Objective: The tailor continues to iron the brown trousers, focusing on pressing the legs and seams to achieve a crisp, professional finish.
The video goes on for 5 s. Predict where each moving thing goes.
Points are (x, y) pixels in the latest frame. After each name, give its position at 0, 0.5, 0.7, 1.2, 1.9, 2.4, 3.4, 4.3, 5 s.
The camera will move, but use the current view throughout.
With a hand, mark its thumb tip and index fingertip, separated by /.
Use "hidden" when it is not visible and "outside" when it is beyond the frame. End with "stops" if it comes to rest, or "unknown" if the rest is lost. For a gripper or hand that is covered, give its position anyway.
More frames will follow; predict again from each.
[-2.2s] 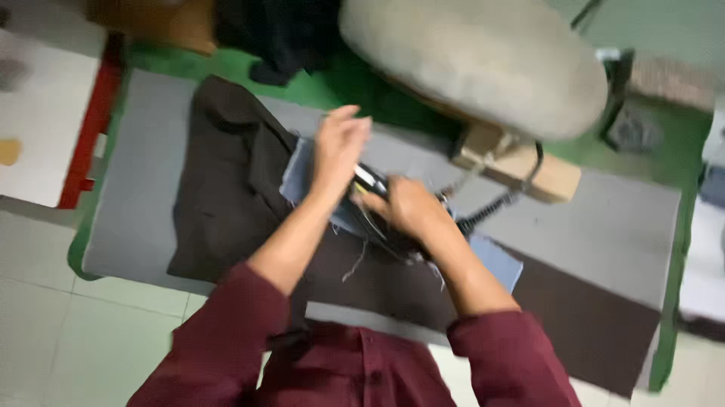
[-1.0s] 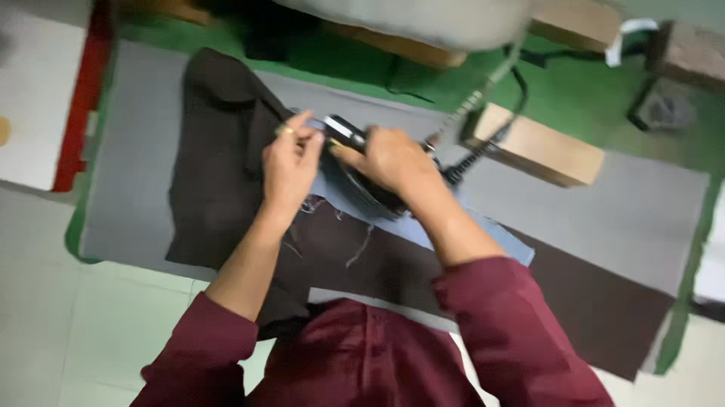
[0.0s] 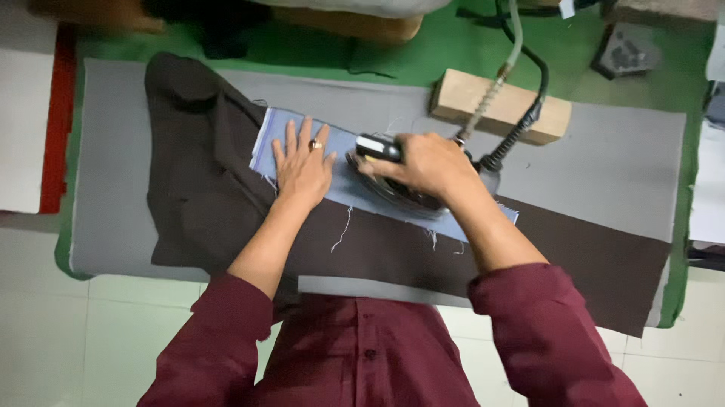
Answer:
black steam iron: (417, 181) (329, 144) (331, 145) (473, 205) (487, 204) (530, 187) (653, 117) stops
light blue pressing cloth: (362, 190) (400, 186) (400, 186) (400, 186) (400, 186) (400, 186) (400, 186) (513, 195) (549, 206)
wooden clapper block: (501, 106) (501, 106) (501, 106) (518, 112) (343, 149) (348, 137) (385, 157) (391, 58) (391, 58)
left hand: (333, 158)/(325, 132) (313, 205)/(311, 192) (239, 150)/(236, 142) (494, 142)/(524, 78) (359, 179)/(377, 140) (368, 169)/(383, 125) (406, 190)/(411, 154) (424, 191)/(404, 157) (406, 187)/(400, 196)
right hand: (364, 172)/(397, 165) (279, 140)/(316, 127) (304, 131)/(318, 131) (461, 203)/(462, 190) (470, 206)/(476, 194) (534, 166)/(541, 156) (553, 218)/(558, 222) (618, 254)/(632, 259) (678, 62)/(681, 73)

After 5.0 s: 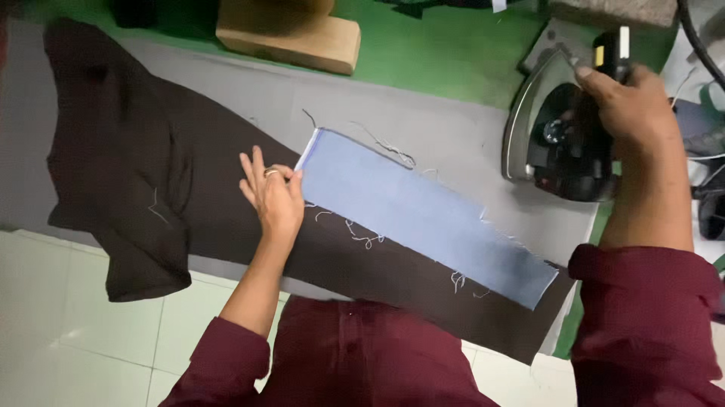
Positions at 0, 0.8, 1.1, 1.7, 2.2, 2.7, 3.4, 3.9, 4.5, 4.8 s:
black steam iron: (572, 127) (381, 216) (325, 180) (319, 173) (403, 211) (473, 240) (473, 223) (559, 111) (551, 122) (518, 129)
light blue pressing cloth: (419, 215) (374, 200) stops
wooden clapper block: (289, 38) (289, 38) (289, 38) (289, 38) (292, 36) (316, 172) (324, 107) (416, 220) (257, 117) (336, 80)
left hand: (299, 178)/(295, 186) (289, 155)/(275, 121) (253, 132)/(235, 95) (240, 82)/(226, 63) (285, 67)/(298, 48) (321, 204)/(340, 179) (338, 143)/(354, 102) (414, 255)/(453, 226) (274, 143)/(280, 102) (347, 114)/(362, 66)
right hand: (581, 71)/(589, 84) (320, 220)/(355, 197) (274, 179)/(298, 158) (283, 164)/(302, 152) (362, 213)/(366, 185) (432, 242)/(456, 237) (444, 210)/(469, 203) (562, 66)/(594, 77) (577, 66)/(595, 76) (464, 155)/(480, 142)

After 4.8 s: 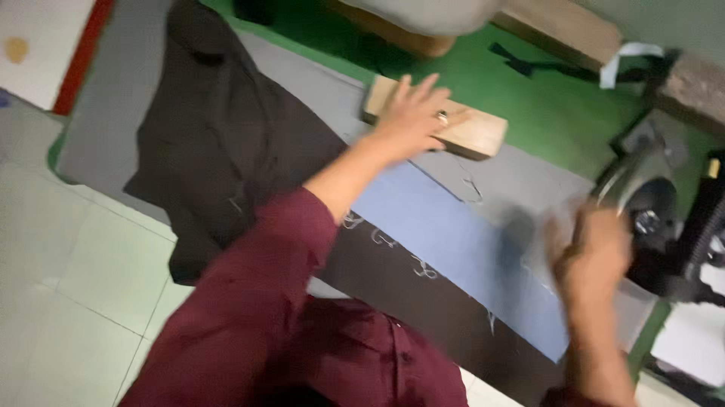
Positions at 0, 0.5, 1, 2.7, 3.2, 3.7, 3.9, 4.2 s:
light blue pressing cloth: (464, 243) (458, 242) (541, 104) stops
brown trousers: (312, 192) (312, 192) (312, 192) (372, 83) (348, 184) (351, 205) (351, 205) (343, 206)
left hand: (445, 155)/(474, 116) (379, 180)/(367, 176) (376, 122)/(372, 113) (145, 91)/(139, 74) (207, 208)/(196, 217) (225, 244)/(212, 243) (243, 246)/(241, 231) (188, 137)/(174, 138)
right hand: (556, 223)/(576, 215) (511, 273)/(536, 269) (604, 288)/(627, 274) (661, 319)/(657, 320) (557, 371)/(567, 348) (574, 406)/(603, 388) (513, 314)/(534, 303) (359, 246)/(385, 215)

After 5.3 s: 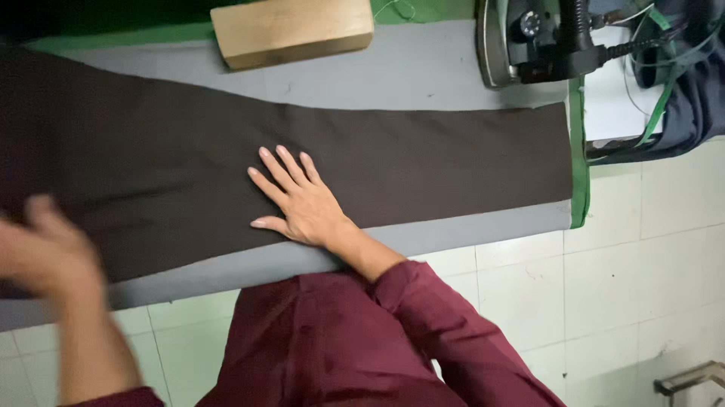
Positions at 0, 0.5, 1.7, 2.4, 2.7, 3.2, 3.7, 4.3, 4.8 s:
brown trousers: (244, 181) (271, 174) (280, 180) (277, 184) (274, 163) (269, 164) (271, 166) (256, 160) (256, 160)
left hand: (87, 198)/(34, 181) (264, 187)/(232, 148) (271, 117)/(250, 80) (204, 96)/(199, 97) (215, 85)/(205, 74) (312, 200)/(292, 151) (360, 205)/(345, 160) stops
right hand: (255, 229)/(253, 176) (549, 164)/(586, 159) (572, 127)/(575, 136) (576, 145)/(575, 166) (578, 131)/(577, 148) (565, 163)/(578, 180) (459, 178)/(490, 146) (433, 152)/(468, 120) outside

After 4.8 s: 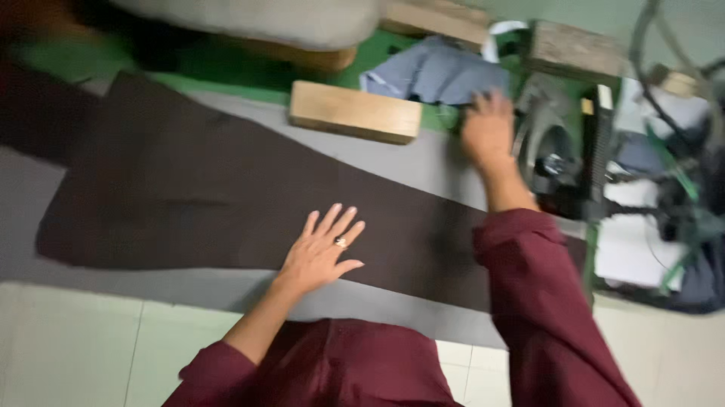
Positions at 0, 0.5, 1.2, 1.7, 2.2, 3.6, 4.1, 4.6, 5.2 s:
black steam iron: (563, 153) (563, 153) (563, 153) (563, 153) (563, 153) (458, 265) (397, 240) (393, 243) (534, 287)
light blue pressing cloth: (436, 75) (522, 199) (413, 337) (443, 293) (466, 261) (429, 277) (429, 277) (429, 277) (485, 279)
left hand: (363, 272)/(364, 229) (273, 253)/(260, 229) (372, 329)/(370, 316) (337, 245)/(335, 229) (347, 214)/(342, 191) (347, 263)/(340, 224) (294, 226)/(302, 211) (307, 215)/(303, 192) (376, 255)/(372, 216)
right hand: (466, 115)/(474, 114) (591, 191)/(602, 165) (447, 360)/(448, 354) (516, 313)/(522, 307) (652, 245)/(667, 241) (429, 281)/(446, 264) (355, 251)/(371, 236) (366, 254)/(381, 239) (524, 307)/(534, 289)

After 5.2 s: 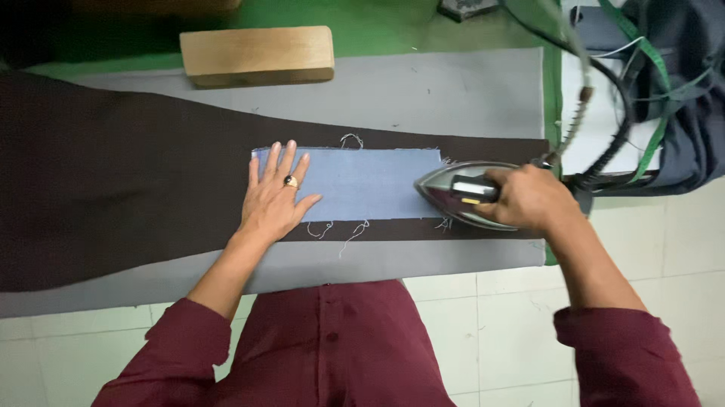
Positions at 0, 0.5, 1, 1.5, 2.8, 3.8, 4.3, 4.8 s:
black steam iron: (498, 198) (378, 197) (286, 191) (354, 198) (326, 180) (529, 61) (477, 40) (457, 35)
light blue pressing cloth: (379, 184) (305, 200) (305, 200) (305, 200) (305, 200) (305, 200) (305, 200) (244, 232)
wooden clapper block: (257, 55) (257, 55) (257, 55) (257, 55) (266, 53) (455, 200) (346, 55) (307, 22)
brown trousers: (221, 175) (221, 175) (221, 175) (221, 175) (221, 175) (221, 175) (221, 175) (206, 181)
left hand: (320, 203)/(307, 164) (281, 202)/(271, 170) (222, 192)/(208, 160) (230, 192)/(208, 154) (256, 97)/(255, 33) (454, 222)/(460, 208) (345, 131)/(370, 82) outside
right hand: (475, 216)/(487, 195) (329, 223)/(369, 198) (236, 210)/(279, 186) (333, 213)/(352, 198) (303, 192)/(311, 183) (504, 34)/(538, 51) (485, 6)/outside (326, 182)/(334, 142)

